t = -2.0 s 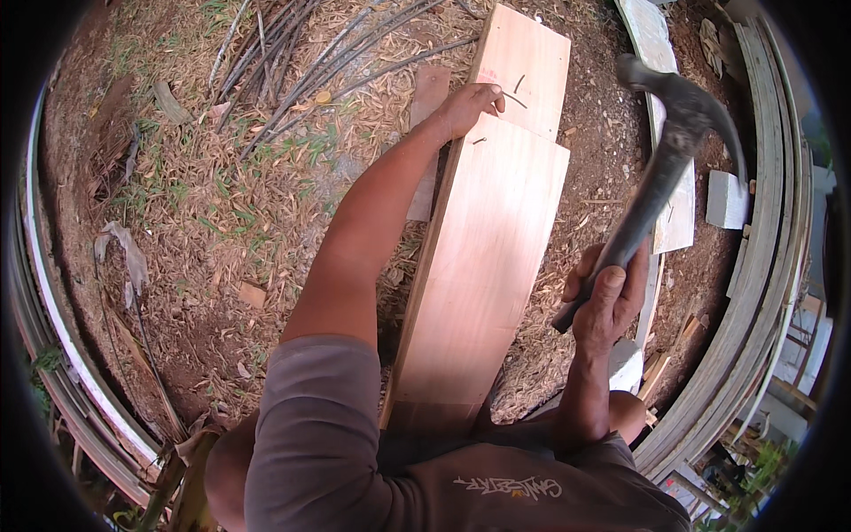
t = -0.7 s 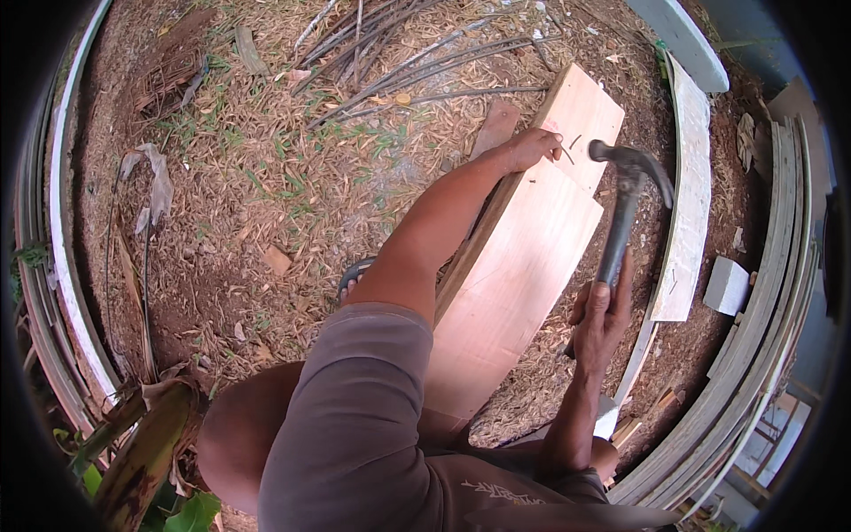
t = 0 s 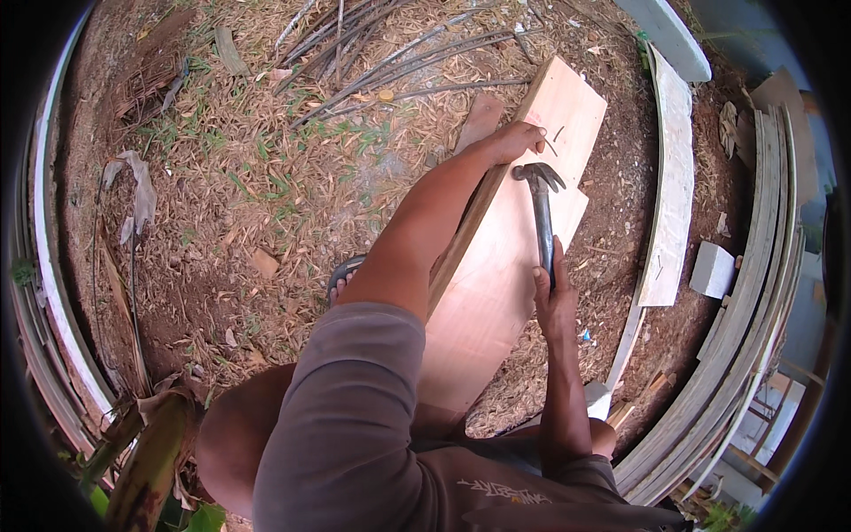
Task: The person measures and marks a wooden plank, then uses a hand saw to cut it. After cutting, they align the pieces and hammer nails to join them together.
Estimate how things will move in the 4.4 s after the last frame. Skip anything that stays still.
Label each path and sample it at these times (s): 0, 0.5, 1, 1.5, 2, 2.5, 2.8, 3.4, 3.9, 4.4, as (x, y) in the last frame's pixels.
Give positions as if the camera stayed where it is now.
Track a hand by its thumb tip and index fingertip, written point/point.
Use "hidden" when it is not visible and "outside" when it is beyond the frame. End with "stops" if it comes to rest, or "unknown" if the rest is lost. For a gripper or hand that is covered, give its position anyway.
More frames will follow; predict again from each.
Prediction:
claw hammer: (543, 215) (560, 211) (531, 318) (552, 319) (586, 369) (576, 385) (565, 378) (549, 336) (513, 304) (520, 314)
thin metal nail: (551, 146) (547, 144) (544, 149) (558, 120) (448, 254) (459, 243) (462, 240) stops
left hand: (545, 130)/(539, 152) (542, 130)/(536, 152) (536, 136)/(540, 135) (541, 127)/(543, 120) (444, 235)/(446, 217) (459, 247)/(462, 236) (460, 242)/(462, 231) (465, 242)/(467, 231) stops
right hand: (551, 269)/(574, 244) (548, 266)/(576, 238) (526, 377)/(534, 348) (542, 386)/(551, 356) (557, 422)/(574, 390) (547, 432)/(567, 403) (530, 430)/(554, 396) (519, 402)/(545, 363) (503, 364)/(524, 333) (513, 370)/(539, 339)

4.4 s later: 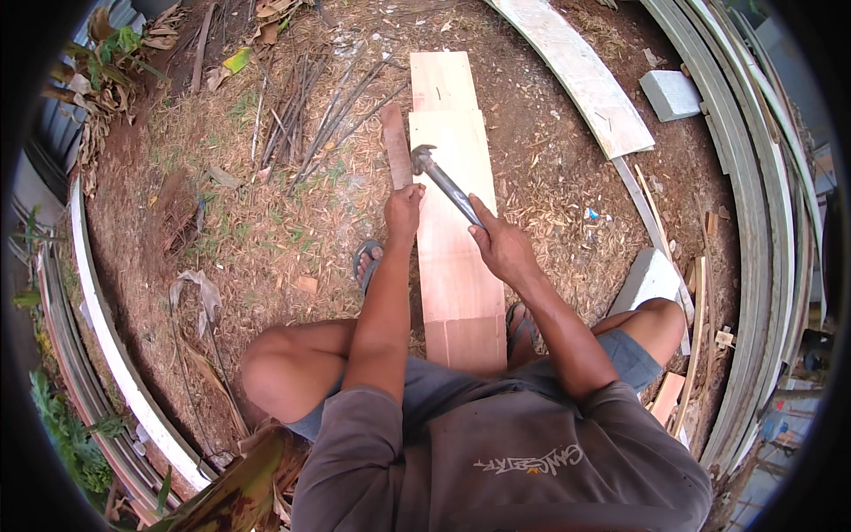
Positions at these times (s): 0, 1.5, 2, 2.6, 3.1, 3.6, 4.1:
claw hammer: (445, 185) (454, 201) (457, 206) (445, 187) (441, 191) (454, 189) (449, 230)
left hand: (421, 190)/(421, 187) (425, 224)/(414, 208) (422, 227)/(413, 214) (418, 231)/(416, 219) (414, 226)/(416, 218) (397, 230)/(399, 224) (390, 143)/(390, 138)
right hand: (476, 226)/(481, 197) (473, 231)/(482, 208) (473, 234)/(483, 217) (473, 236)/(485, 226) (472, 244)/(482, 238) (476, 250)/(486, 236) (472, 269)/(483, 263)

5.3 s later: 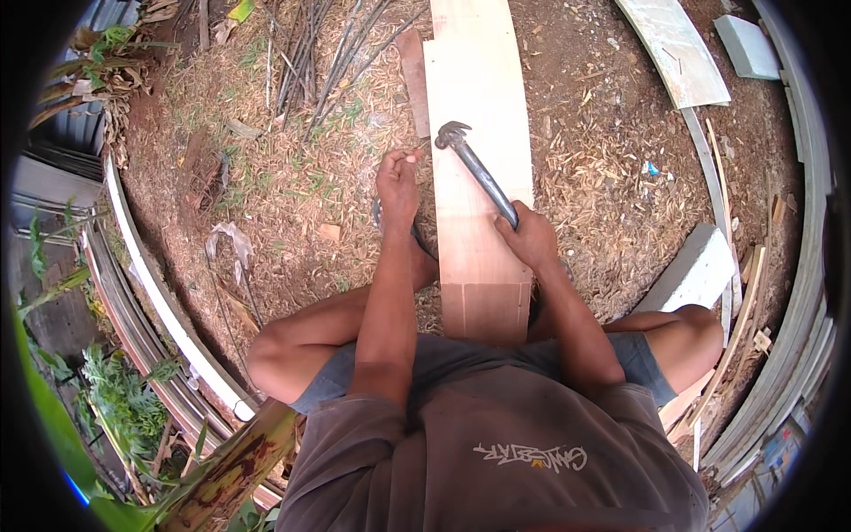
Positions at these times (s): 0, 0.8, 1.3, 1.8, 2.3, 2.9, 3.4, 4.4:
claw hammer: (476, 168) (476, 176) (478, 162) (486, 175) (472, 184) (621, 134) (654, 177) (581, 236)
thin metal nail: (414, 156) (437, 224) (439, 206) (441, 208) (442, 207) hidden hidden hidden
left hand: (411, 154)/(413, 151) (441, 211)/(443, 204) (445, 196)/(444, 190) (449, 200)/(449, 196) (453, 203)/(446, 191) (467, 236)/(454, 199) (440, 236)/(435, 222) (308, 183)/(307, 163)
right hand: (498, 216)/(509, 215) (495, 289)/(509, 270) (485, 287)/(503, 260) (501, 279)/(515, 265) (486, 295)/(502, 272) (506, 304)/(521, 265) (515, 295)/(528, 264) (500, 285)/(515, 268)

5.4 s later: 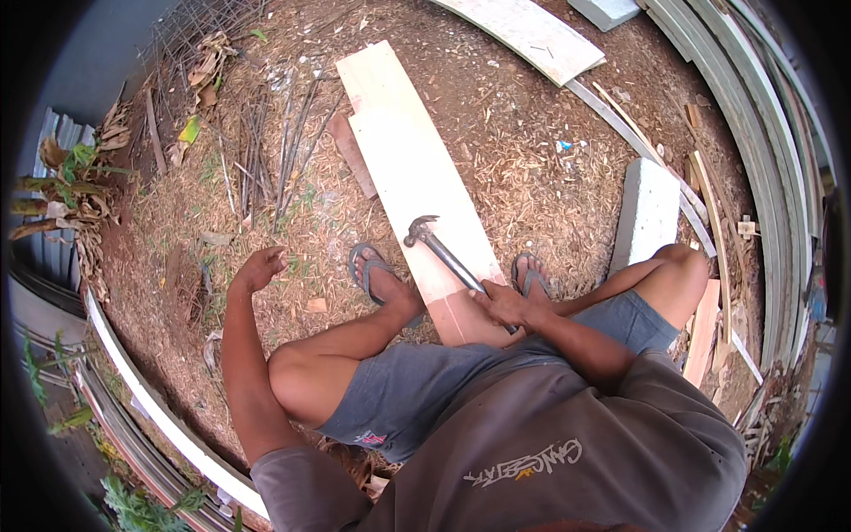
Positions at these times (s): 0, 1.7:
claw hammer: (448, 259) (395, 248)
left hand: (284, 264)/(281, 249) (279, 206)/(279, 192)
right hand: (473, 295)/(482, 296) (657, 439)/(661, 450)

